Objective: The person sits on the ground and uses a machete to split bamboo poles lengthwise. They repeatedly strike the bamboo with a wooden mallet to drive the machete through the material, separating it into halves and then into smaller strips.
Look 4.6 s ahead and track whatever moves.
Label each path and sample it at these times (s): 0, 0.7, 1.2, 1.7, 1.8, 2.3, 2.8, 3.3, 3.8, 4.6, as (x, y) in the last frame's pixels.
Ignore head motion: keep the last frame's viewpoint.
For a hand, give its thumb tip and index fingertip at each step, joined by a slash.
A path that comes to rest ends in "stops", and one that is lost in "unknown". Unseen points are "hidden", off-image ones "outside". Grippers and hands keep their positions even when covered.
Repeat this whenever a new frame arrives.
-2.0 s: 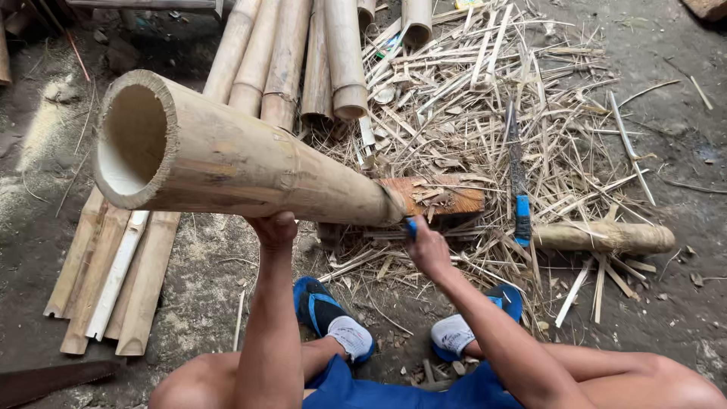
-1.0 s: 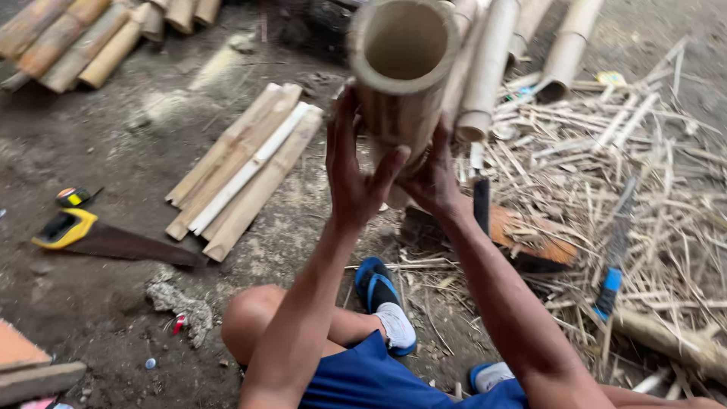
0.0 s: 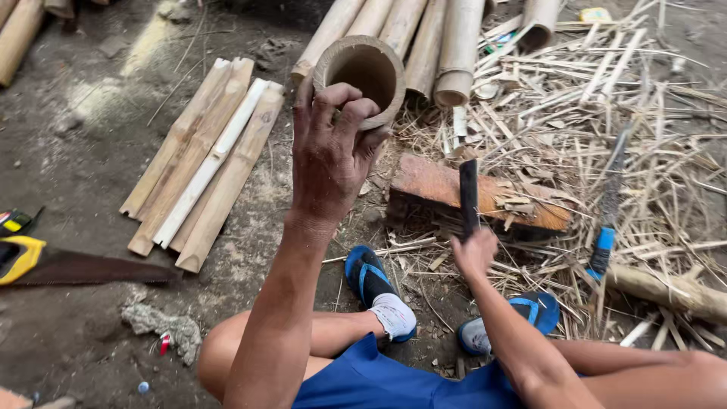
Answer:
thick bamboo pole section: (361, 102) (374, 128) (376, 121) (380, 136) stops
blue-handled machete: (469, 208) (425, 115) (400, 116) (478, 104) (456, 115) (577, 167) (568, 172) (478, 147) (342, 218) (97, 217)
wooden club mallet: (668, 292) (668, 292) (668, 292) (668, 292) (668, 292) (706, 323) outside (715, 182) (427, 111) (371, 187)
left hand: (394, 129)/(374, 102) (390, 137)/(368, 114) (402, 141)/(379, 135) (459, 238)/(461, 209) (459, 228)/(454, 201) (503, 221)/(501, 219) (486, 215)/(491, 219) (487, 209)/(494, 218) (397, 267)/(415, 257) (211, 249)/(206, 254)
right hand: (452, 235)/(479, 227) (434, 215)/(441, 171) (413, 206)/(420, 163) (457, 186)/(462, 146) (474, 197)/(478, 158) (652, 302)/(641, 308) (654, 297)/(645, 298) (642, 261)/(676, 246) (425, 174)/(466, 93) (385, 225)/(399, 177)

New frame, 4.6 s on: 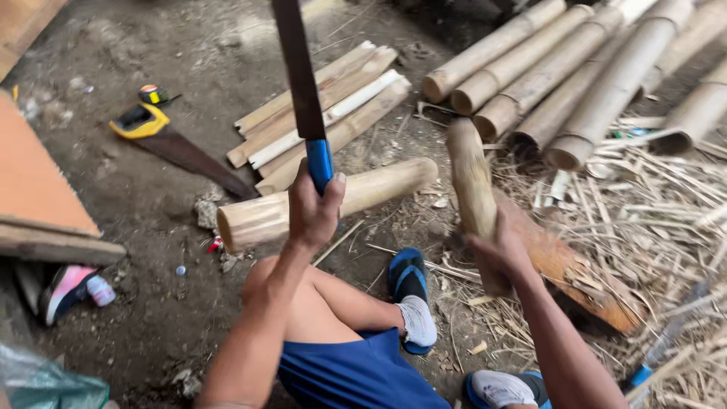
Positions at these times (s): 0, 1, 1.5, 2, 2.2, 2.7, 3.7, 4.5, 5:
thick bamboo pole section: (335, 201) (307, 148) (348, 164) (503, 121) (521, 125) (539, 129) (558, 117) (547, 127) (548, 127)
blue-handled machete: (307, 102) (314, 122) (295, 100) (432, 127) (495, 130) (555, 146) (557, 158) (592, 119) (585, 118)
wooden club mallet: (477, 199) (450, 272) stops
left hand: (341, 177)/(331, 180) (335, 148)/(342, 137) (334, 151)/(335, 123) (435, 196)/(446, 170) (473, 228)/(489, 197) (514, 237)/(532, 219) (523, 241)/(533, 228) (557, 201)/(568, 188) (553, 198)/(563, 184)
right hand: (465, 240)/(497, 205) (351, 163)/(357, 163) (354, 189)/(352, 159) (471, 158)/(526, 131) (480, 157)/(530, 129) (502, 166)/(525, 131) (509, 162)/(537, 120) (512, 167)/(540, 132) (507, 174)/(538, 139)

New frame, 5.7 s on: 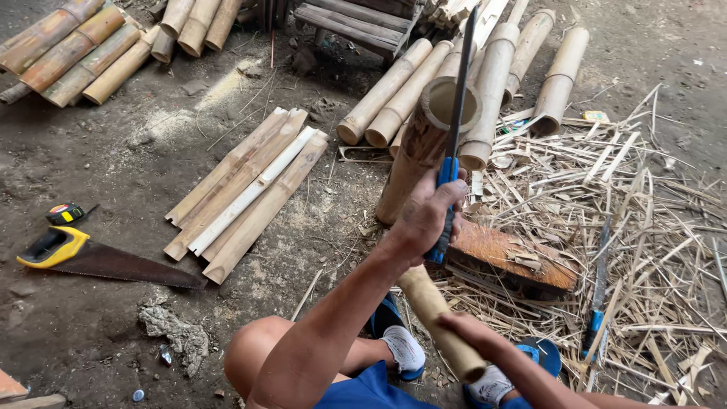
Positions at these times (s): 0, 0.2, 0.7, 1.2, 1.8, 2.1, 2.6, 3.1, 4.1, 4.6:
blue-handled machete: (454, 131) (455, 129) (447, 146) (446, 137) (441, 106) (468, 106) (450, 124) (439, 116) (431, 111) (456, 121)
wooden club mallet: (434, 312) (490, 323) outside (659, 124) (640, 126) outside outside outside (542, 170) outside
left hand: (462, 185)/(464, 179) (462, 179)/(463, 174) (450, 184)/(452, 183) (446, 161)/(442, 171) (396, 144)/(398, 139) (408, 154)/(400, 138) (393, 161)/(381, 146) (388, 152)/(369, 137) (329, 89)/(285, 53) (404, 156)/(392, 144)
right hand: (438, 318)/(439, 326) (496, 317)/(486, 331) (685, 159)/outside (558, 174)/(615, 70) (545, 166)/(604, 73) (577, 132)/(616, 66) (611, 75)/outside (636, 128)/(714, 44) (487, 194)/(491, 124) (556, 138)/(621, 59)

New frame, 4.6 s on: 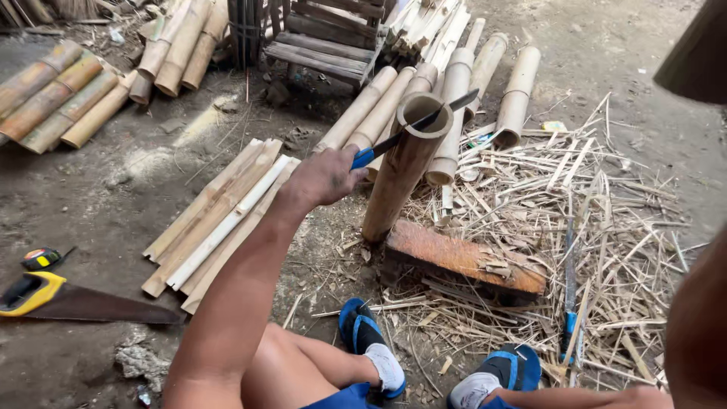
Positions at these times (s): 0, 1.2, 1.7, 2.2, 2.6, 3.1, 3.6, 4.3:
thick bamboo pole section: (401, 173) (401, 173) (401, 173) (390, 196) (339, 182) (344, 120) (264, 123) (223, 158)
blue-handled machete: (403, 135) (384, 151) (355, 189) (352, 235) (339, 244) (341, 251) stops
wooden club mallet: (695, 55) (555, 70) (556, 79) (426, 192) (498, 108) (411, 215) (473, 123) (433, 123)
left hand: (363, 171)/(352, 160) (360, 188)/(348, 183) (342, 217)/(334, 209) (344, 262)/(335, 250) (338, 261)/(328, 256) (388, 177)/(323, 130) (270, 180)/(191, 158) (195, 208)/(146, 193)
right hand: (500, 144)/(546, 69) (491, 128)/(542, 61) (540, 104)/(597, 28) (427, 235)/(452, 197) (446, 195)/(492, 153) (415, 255)/(441, 217) (462, 176)/(520, 138) (424, 189)/(460, 158)

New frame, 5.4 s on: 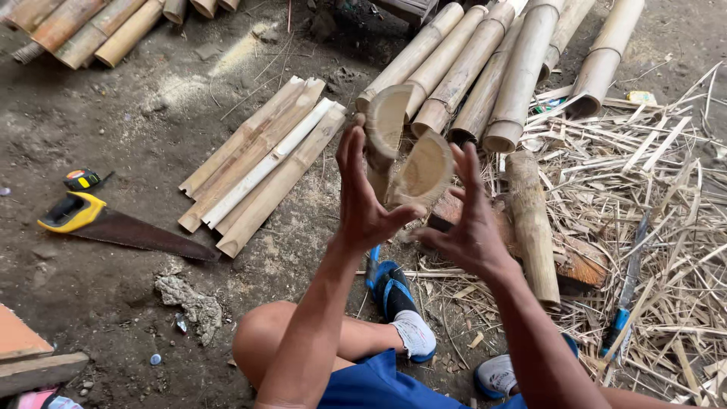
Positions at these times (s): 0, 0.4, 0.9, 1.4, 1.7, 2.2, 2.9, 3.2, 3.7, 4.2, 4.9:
thick bamboo pole section: (384, 153) (371, 162) (382, 173) (368, 156) (384, 128) (374, 125) (403, 145) (405, 157) (395, 164) (394, 165) (380, 179)
blue-handled machete: (374, 250) (374, 250) (374, 250) (374, 250) (374, 250) (380, 226) (566, 206) (559, 288) (552, 357) (530, 350) (470, 339)
bamboo half with pale inside: (420, 170) (466, 184) (519, 166) (566, 154) (590, 204) stops
left hand: (411, 207)/(353, 134) (402, 177)/(356, 106) (397, 193)/(359, 129) (378, 170)/(309, 117) (391, 136)/(308, 94) (413, 148)/(352, 116) (414, 116)/(384, 81) (410, 113)/(381, 88) (394, 117)/(372, 98) (394, 121)/(373, 105) (427, 262)/(452, 260)
right hand: (418, 236)/(475, 155) (458, 207)/(529, 150) (504, 215)/(580, 124) (569, 216)/(563, 188) (482, 235)/(482, 222) (370, 265)/(383, 265) (472, 287)/(489, 247) (468, 304)/(481, 262) (465, 308)/(475, 265) (457, 304)/(465, 259) (437, 294)/(461, 270)

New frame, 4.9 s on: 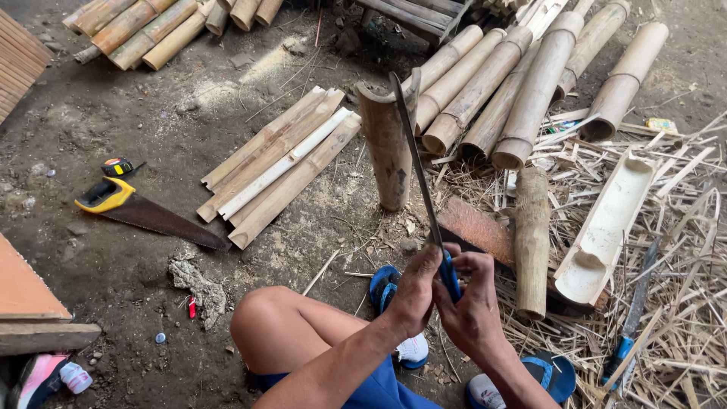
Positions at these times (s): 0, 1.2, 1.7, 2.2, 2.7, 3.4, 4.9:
thick bamboo pole section: (390, 145) (390, 145) (390, 145) (417, 121) (428, 128) (442, 101) (446, 165)
blue-handled machete: (424, 187) (416, 214) (418, 202) (387, 178) (400, 171) (387, 200) (452, 281)
wooden club mallet: (532, 242) (631, 32) (590, 19) (531, 48) (477, 109) (428, 154) (517, 254)
narrow bamboo strip: hidden hidden hidden hidden hidden (476, 100) (491, 148)
left hand: (429, 250)/(454, 253) (429, 249)/(441, 262) (420, 228)/(434, 248) (371, 186)/(364, 196) (382, 182)/(373, 176) (384, 220)/(371, 216) (452, 238)/(427, 203)
right hand: (436, 280)/(460, 257) (588, 79)/outside (536, 124)/(618, 0) (536, 139)/(602, 36) (491, 187)/(530, 116) (442, 218)/(471, 164) (481, 142)/(517, 111)

